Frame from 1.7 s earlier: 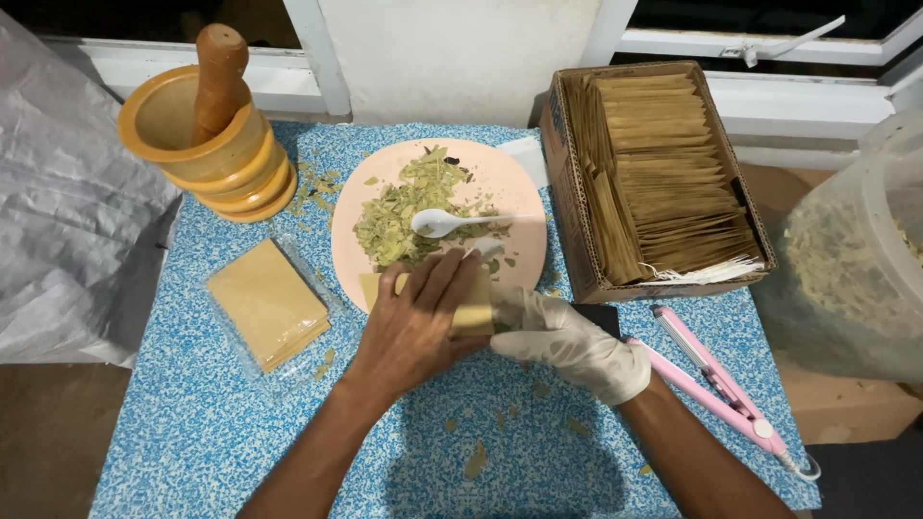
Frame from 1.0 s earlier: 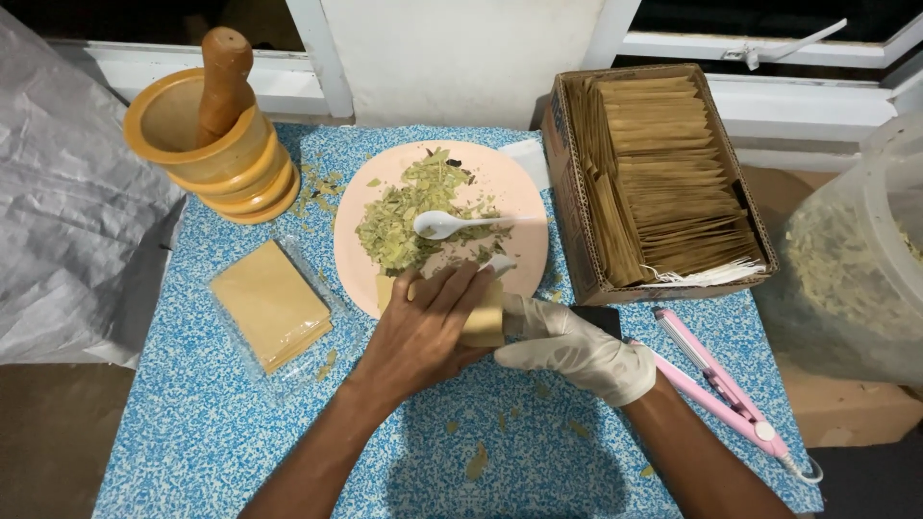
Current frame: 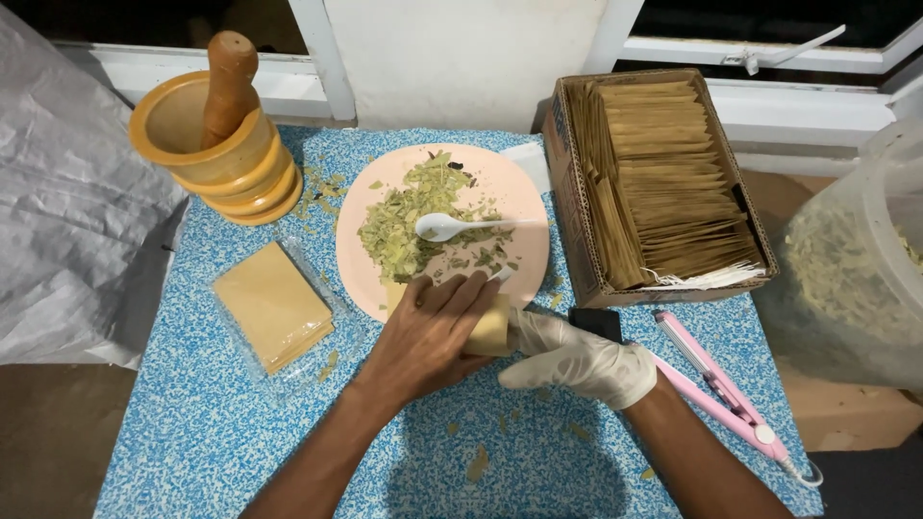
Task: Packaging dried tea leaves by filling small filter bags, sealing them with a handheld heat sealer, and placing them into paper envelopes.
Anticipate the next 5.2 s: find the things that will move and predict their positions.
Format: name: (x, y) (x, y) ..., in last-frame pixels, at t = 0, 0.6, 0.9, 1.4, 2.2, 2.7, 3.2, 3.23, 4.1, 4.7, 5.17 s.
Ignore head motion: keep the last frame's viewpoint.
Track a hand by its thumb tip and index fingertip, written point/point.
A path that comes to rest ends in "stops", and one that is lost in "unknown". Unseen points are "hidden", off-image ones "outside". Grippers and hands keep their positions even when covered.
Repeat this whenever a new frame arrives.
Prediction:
brown paper envelope: (456, 319) (456, 319) (468, 333) (450, 303) (448, 296) (448, 297) (451, 299) (450, 299) (450, 304) (472, 335) (477, 343)
white filter tea bag: (499, 275) (495, 274) (509, 283) (545, 256) (522, 278) (520, 279) (517, 280) (515, 280) (506, 299) (519, 336) hidden
left hand: (490, 349)/(497, 286) (488, 355)/(494, 284) (496, 367)/(509, 296) (498, 329)/(467, 261) (497, 322)/(451, 254) (495, 321)/(449, 254) (494, 324)/(455, 256) (493, 323)/(455, 256) (493, 345)/(469, 263) (497, 386)/(499, 293) (500, 386)/(505, 297)
right hand: (495, 373)/(459, 314) (511, 301)/(520, 258) (495, 298)/(497, 262) (532, 275)/(562, 239) (490, 300)/(524, 267) (490, 298)/(516, 265) (489, 299)/(516, 266) (490, 297)/(516, 264) (509, 339)/(512, 288) (551, 325)/(542, 321) (556, 320)/(548, 316)

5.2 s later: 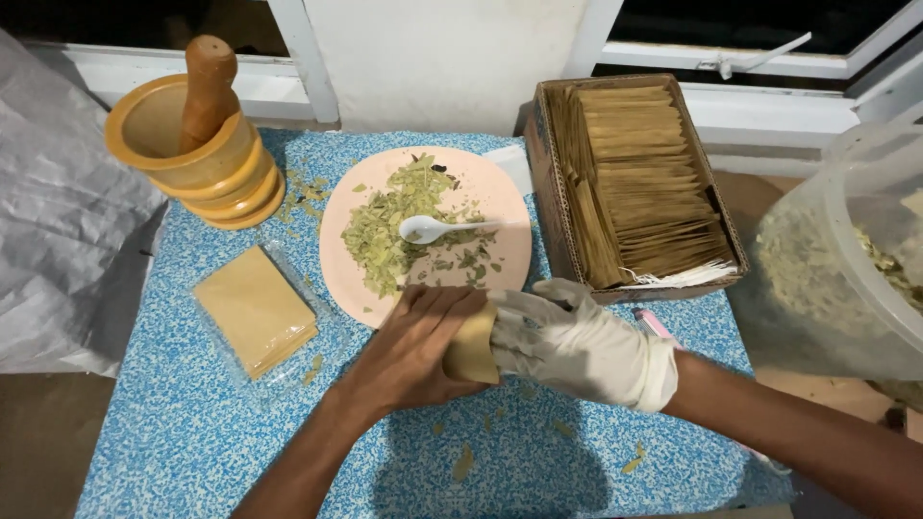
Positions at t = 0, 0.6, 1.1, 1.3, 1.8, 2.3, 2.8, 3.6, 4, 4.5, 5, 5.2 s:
brown paper envelope: (464, 343) (465, 345) (466, 348) (466, 350) (467, 353) (470, 358) (474, 347) (477, 359) (473, 353) (471, 350) (469, 347) (466, 338)
left hand: (487, 386)/(491, 298) (490, 389)/(489, 304) (492, 395)/(488, 317) (494, 400)/(489, 317) (500, 406)/(495, 323) (505, 404)/(495, 331) (504, 411)/(485, 305) (505, 420)/(496, 328) (504, 414)/(493, 325) (501, 408)/(487, 318) (501, 399)/(485, 308) (502, 390)/(481, 299)
right hand: (542, 320)/(534, 316) (512, 319)/(501, 309) (500, 326)/(489, 312) (504, 335)/(493, 319) (502, 347)/(490, 327) (501, 358)/(488, 333) (499, 362)/(487, 333) (502, 375)/(493, 338) (501, 380)/(493, 341) (496, 390)/(491, 346) (491, 401)/(491, 352) (502, 380)/(484, 340)

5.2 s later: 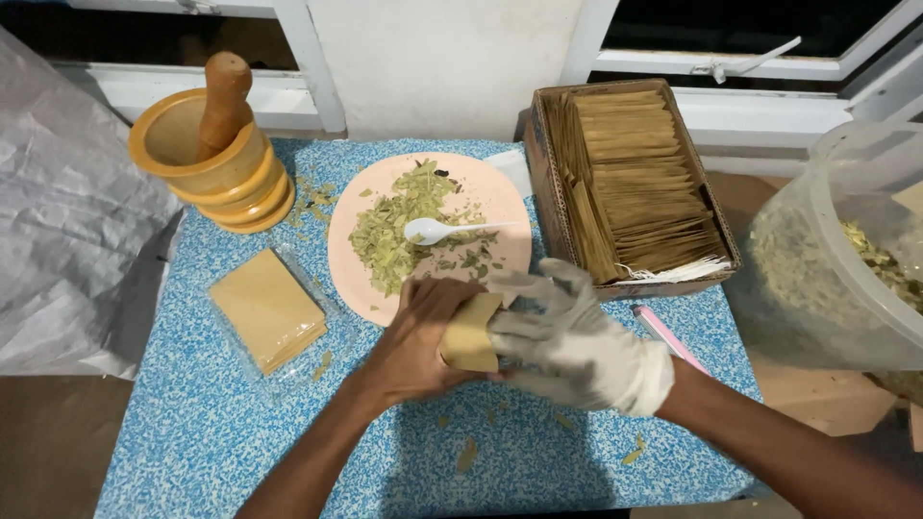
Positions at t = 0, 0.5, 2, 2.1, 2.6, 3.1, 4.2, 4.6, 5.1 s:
brown paper envelope: (467, 333) (473, 335) (475, 330) (474, 328) (454, 296) (473, 299) (475, 318) (477, 323) (475, 328)
left hand: (502, 383)/(482, 297) (500, 380)/(485, 296) (500, 374)/(484, 292) (501, 372)/(483, 290) (493, 330)/(447, 256) (465, 295)/(447, 274) (470, 286)/(454, 312) (470, 293)/(444, 322) (463, 290)/(449, 315)
right hand: (502, 373)/(485, 334) (510, 329)/(503, 317) (553, 353)/(503, 325) (548, 337)/(513, 316) (452, 304)/(469, 265) (474, 278)/(476, 248) (479, 299)/(480, 294) (477, 300)/(480, 285) (495, 304)/(489, 298)

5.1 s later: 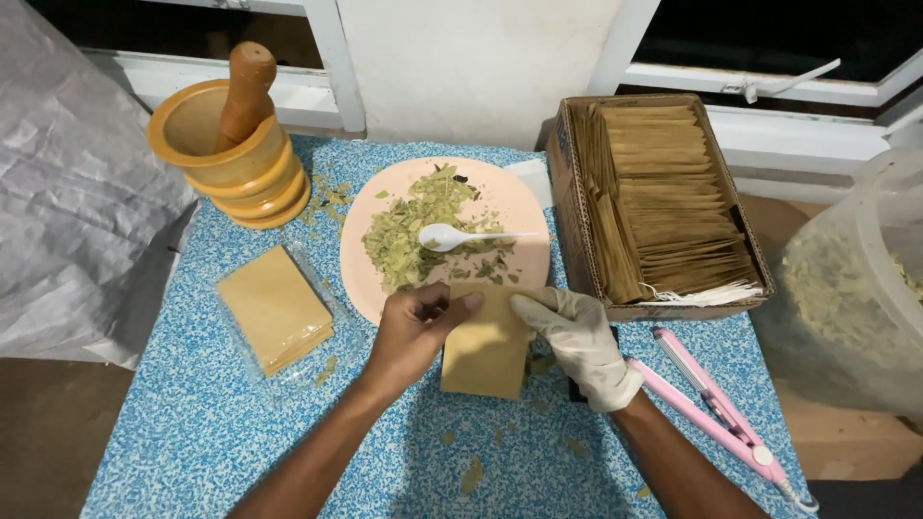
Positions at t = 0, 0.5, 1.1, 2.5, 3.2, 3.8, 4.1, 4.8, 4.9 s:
brown paper envelope: (487, 340) (491, 341) (493, 341) (491, 342) (486, 343) (488, 340) (489, 336) (488, 320) (487, 324)
left hand: (477, 300)/(461, 325) (478, 300)/(463, 324) (478, 305)/(471, 321) (480, 308)/(471, 321) (477, 296)/(460, 326) (470, 295)/(464, 316) (472, 300)/(469, 308) (470, 302)/(476, 294) (472, 302)/(476, 298)
right hand: (510, 316)/(503, 309) (512, 323)/(507, 297) (512, 311)/(513, 290) (484, 315)/(492, 293) (497, 315)/(503, 306) (498, 301)/(496, 303) (520, 309)/(513, 310) (504, 299)/(507, 308) (504, 310)/(505, 320)

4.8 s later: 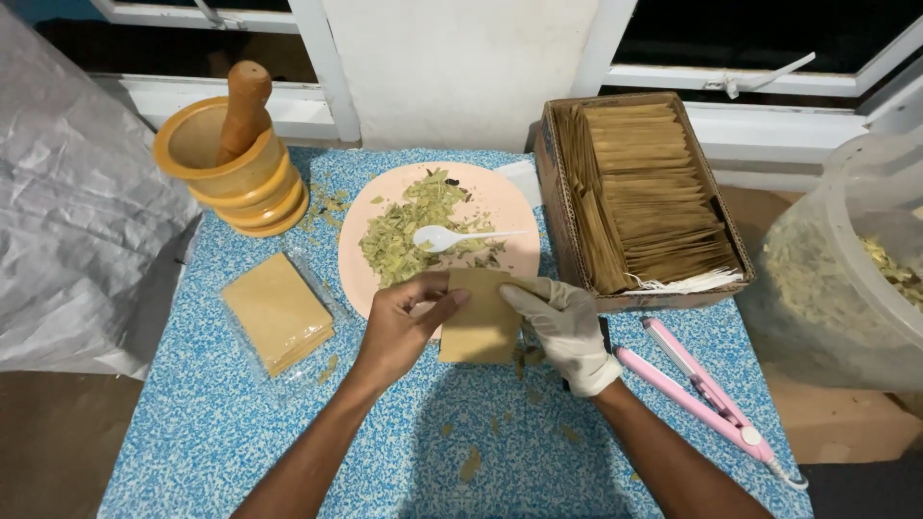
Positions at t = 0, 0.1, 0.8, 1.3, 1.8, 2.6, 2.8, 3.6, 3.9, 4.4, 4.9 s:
brown paper envelope: (480, 316) (479, 319) (481, 316) (485, 318) (482, 320) (476, 320) (480, 332) (484, 342) stops
pink handheld heat sealer: (698, 395) (698, 395) (688, 384) (701, 381) (660, 372) (544, 308) (546, 313) (547, 324) stops
left hand: (462, 298)/(468, 290) (463, 299)/(467, 294) (461, 297)/(465, 284) (466, 299)/(468, 288) (467, 298)/(471, 289) (468, 301)/(469, 288) (474, 312)/(475, 301) (478, 322)/(483, 307) (479, 313)/(482, 310) stops
right hand: (494, 295)/(498, 303) (494, 305)/(497, 315) (639, 387)/(684, 342) (665, 384)/(689, 341) (621, 396)/(634, 321) (548, 278)/(491, 264) (509, 325)/(503, 275) (500, 343)/(537, 313) (506, 339)/(532, 315) stops

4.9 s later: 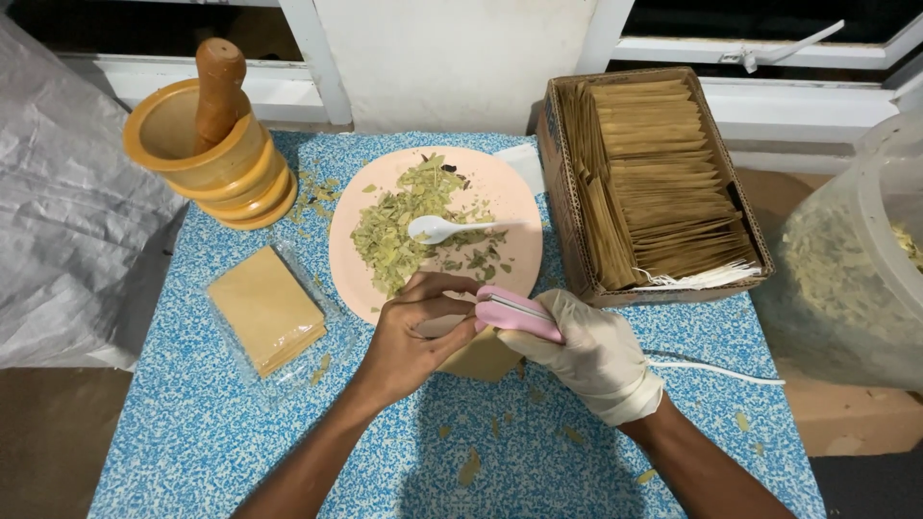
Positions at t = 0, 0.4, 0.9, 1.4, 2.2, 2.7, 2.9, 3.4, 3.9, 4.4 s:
brown paper envelope: (485, 345) (484, 345) (486, 346) (486, 345) (490, 343) (496, 333) stops
pink handheld heat sealer: (552, 326) (553, 325) (556, 327) (557, 327) (563, 324) (574, 320) stops
left hand: (478, 315)/(484, 309) (478, 316)/(484, 310) (482, 321)/(485, 313) (482, 321)/(485, 313) (487, 323)/(485, 319) (480, 345)/(474, 342) (483, 349)/(476, 341) (490, 362)/(494, 343) (487, 370)/(499, 339) (480, 375)/(495, 346)
right hand: (507, 334)/(537, 315) (508, 334)/(537, 317) (509, 331)/(540, 326) (511, 330)/(541, 331) (522, 304)/(549, 301) (522, 318)/(546, 313) (525, 315)/(547, 311) stops

